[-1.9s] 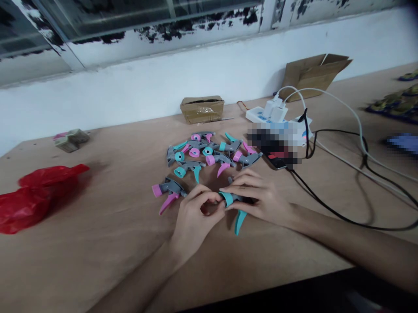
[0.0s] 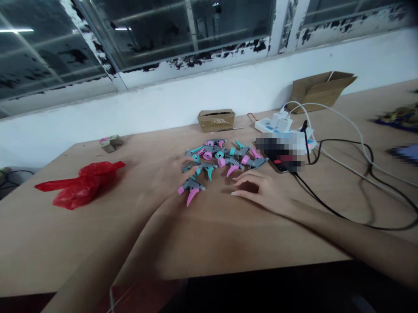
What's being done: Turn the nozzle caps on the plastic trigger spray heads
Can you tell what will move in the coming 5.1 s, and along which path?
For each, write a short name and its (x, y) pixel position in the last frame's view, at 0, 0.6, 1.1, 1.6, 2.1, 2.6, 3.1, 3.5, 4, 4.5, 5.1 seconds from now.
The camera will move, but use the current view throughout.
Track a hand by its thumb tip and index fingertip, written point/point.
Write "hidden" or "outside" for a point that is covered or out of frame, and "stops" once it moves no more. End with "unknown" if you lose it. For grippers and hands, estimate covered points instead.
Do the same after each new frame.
teal and grey trigger spray head: (204, 169) (203, 176) (244, 193) (246, 200) (246, 203) (246, 201) (245, 200) (243, 200) (243, 198) (247, 189) (246, 195)
left hand: (194, 168)/(192, 162) (199, 182)/(200, 173) (239, 192)/(233, 185) (238, 198)/(230, 190) (237, 201)/(231, 193) (237, 200)/(231, 193) (235, 201)/(233, 192) (231, 197)/(230, 197) (227, 195)/(227, 200) (227, 184)/(231, 189) (230, 193)/(227, 196)
right hand: (237, 195)/(236, 187) (238, 191)/(238, 183) (236, 196)/(232, 182) (236, 203)/(229, 189) (236, 209)/(228, 194) (234, 208)/(231, 196) (235, 203)/(231, 195) (238, 197)/(235, 193) (238, 193)/(235, 186) (238, 193)/(237, 178) (237, 201)/(235, 185)

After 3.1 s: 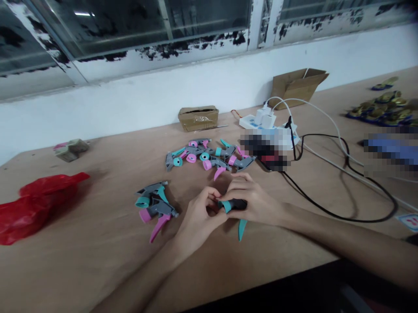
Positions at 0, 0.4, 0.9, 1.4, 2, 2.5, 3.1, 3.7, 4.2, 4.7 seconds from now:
teal and grey trigger spray head: (236, 209) (234, 209) (233, 205) (236, 196) (236, 204) (238, 207) (239, 208) (238, 210) (239, 205) (237, 208)
left hand: (225, 211)/(222, 201) (220, 206)/(219, 206) (216, 204)/(216, 210) (215, 194)/(219, 198) (219, 203)/(215, 207) (221, 206)/(222, 203) (223, 208)/(224, 206) (219, 210)/(223, 212) (207, 198)/(210, 198) (222, 219)/(227, 204)
right hand: (225, 214)/(220, 204) (227, 206)/(224, 202) (227, 201)/(224, 194) (228, 202)/(225, 186) (227, 212)/(224, 194) (227, 213)/(224, 197) (228, 215)/(223, 197) (228, 218)/(222, 203) (230, 218)/(222, 194) (230, 215)/(223, 197)

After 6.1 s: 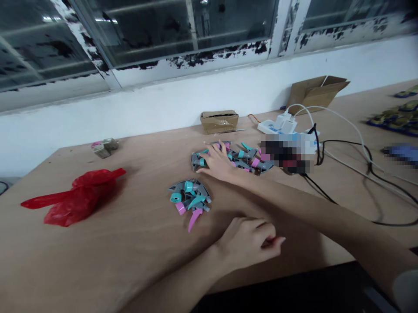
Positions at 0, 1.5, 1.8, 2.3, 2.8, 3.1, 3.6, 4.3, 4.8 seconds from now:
teal and grey trigger spray head: (198, 160) (254, 199) (253, 192) (246, 188) (252, 192) (253, 193) (253, 192) stops
left hand: (280, 241)/(267, 245) (242, 192)/(240, 199) (242, 190)/(241, 189) (246, 196)/(242, 192) (252, 202)/(249, 199) (247, 205)/(250, 199) (255, 203)/(253, 200) (254, 203)/(252, 199) (253, 199)/(253, 198)
right hand: (199, 169)/(201, 156) (254, 211)/(243, 202) (256, 204)/(247, 191) (251, 196)/(242, 186) (258, 201)/(250, 196) (257, 201)/(253, 198) (257, 203)/(256, 195) (253, 205)/(257, 203) (251, 204)/(256, 194)

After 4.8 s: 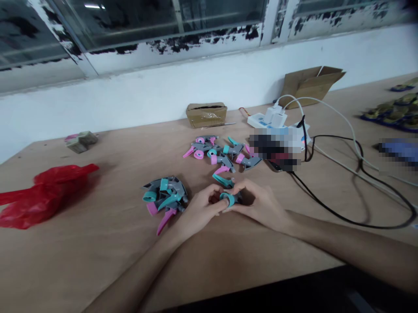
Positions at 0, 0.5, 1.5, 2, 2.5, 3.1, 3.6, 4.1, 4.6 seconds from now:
left hand: (231, 201)/(232, 199) (230, 202)/(231, 199) (226, 200)/(225, 197) (226, 201)/(233, 194) (224, 199)/(232, 194) (223, 199)/(231, 194) (222, 193)/(229, 193) (225, 194)/(230, 193) (233, 203)/(232, 195)
right hand: (229, 206)/(234, 196) (229, 208)/(233, 200) (230, 202)/(228, 192) (230, 198)/(231, 189) (228, 202)/(228, 190) (229, 202)/(228, 189) (229, 205)/(227, 189) (230, 203)/(227, 187) (231, 208)/(226, 196)

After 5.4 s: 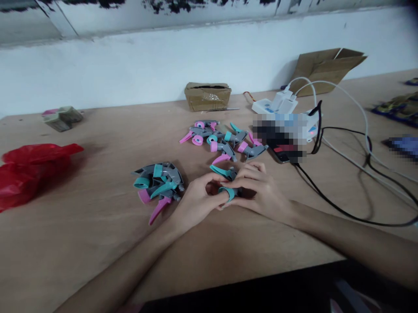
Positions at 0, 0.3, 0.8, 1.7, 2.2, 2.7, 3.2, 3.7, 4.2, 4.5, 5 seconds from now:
left hand: (231, 195)/(233, 186) (231, 195)/(232, 186) (229, 196)/(233, 187) (231, 195)/(231, 188) (229, 190)/(229, 175) (236, 198)/(235, 188) (231, 199)/(236, 192) (228, 201)/(236, 192) (226, 193)/(233, 185) (225, 190)/(228, 182) (226, 194)/(236, 183)
right hand: (227, 202)/(225, 190) (228, 202)/(226, 191) (228, 199)/(226, 190) (227, 200)/(226, 191) (232, 198)/(228, 180) (232, 204)/(228, 192) (231, 206)/(231, 200) (232, 202)/(229, 198) (231, 197)/(228, 189) (233, 192)/(229, 175) (235, 191)/(226, 175)

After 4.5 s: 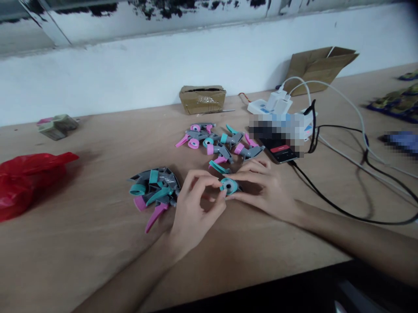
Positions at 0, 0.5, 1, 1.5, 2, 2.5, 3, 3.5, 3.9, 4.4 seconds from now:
teal and grey trigger spray head: (229, 180) (228, 180) (225, 182) (225, 182) (226, 182) (232, 167) (227, 183) (227, 182) (228, 182) (226, 185)
left hand: (222, 194)/(225, 187) (223, 199)/(233, 187) (218, 192)/(226, 193) (219, 191)/(223, 190) (219, 188)/(220, 194) (206, 184)/(210, 184) (226, 198)/(233, 196) (223, 196)/(228, 198) (224, 193)/(225, 193) (223, 197)/(222, 193)
right hand: (230, 197)/(226, 179) (232, 195)/(222, 179) (229, 201)/(219, 185) (228, 198)/(219, 185) (227, 200)/(220, 187) (232, 184)/(229, 171) (230, 203)/(226, 186) (230, 202)/(226, 185) (230, 202)/(227, 183) (230, 204)/(225, 187)

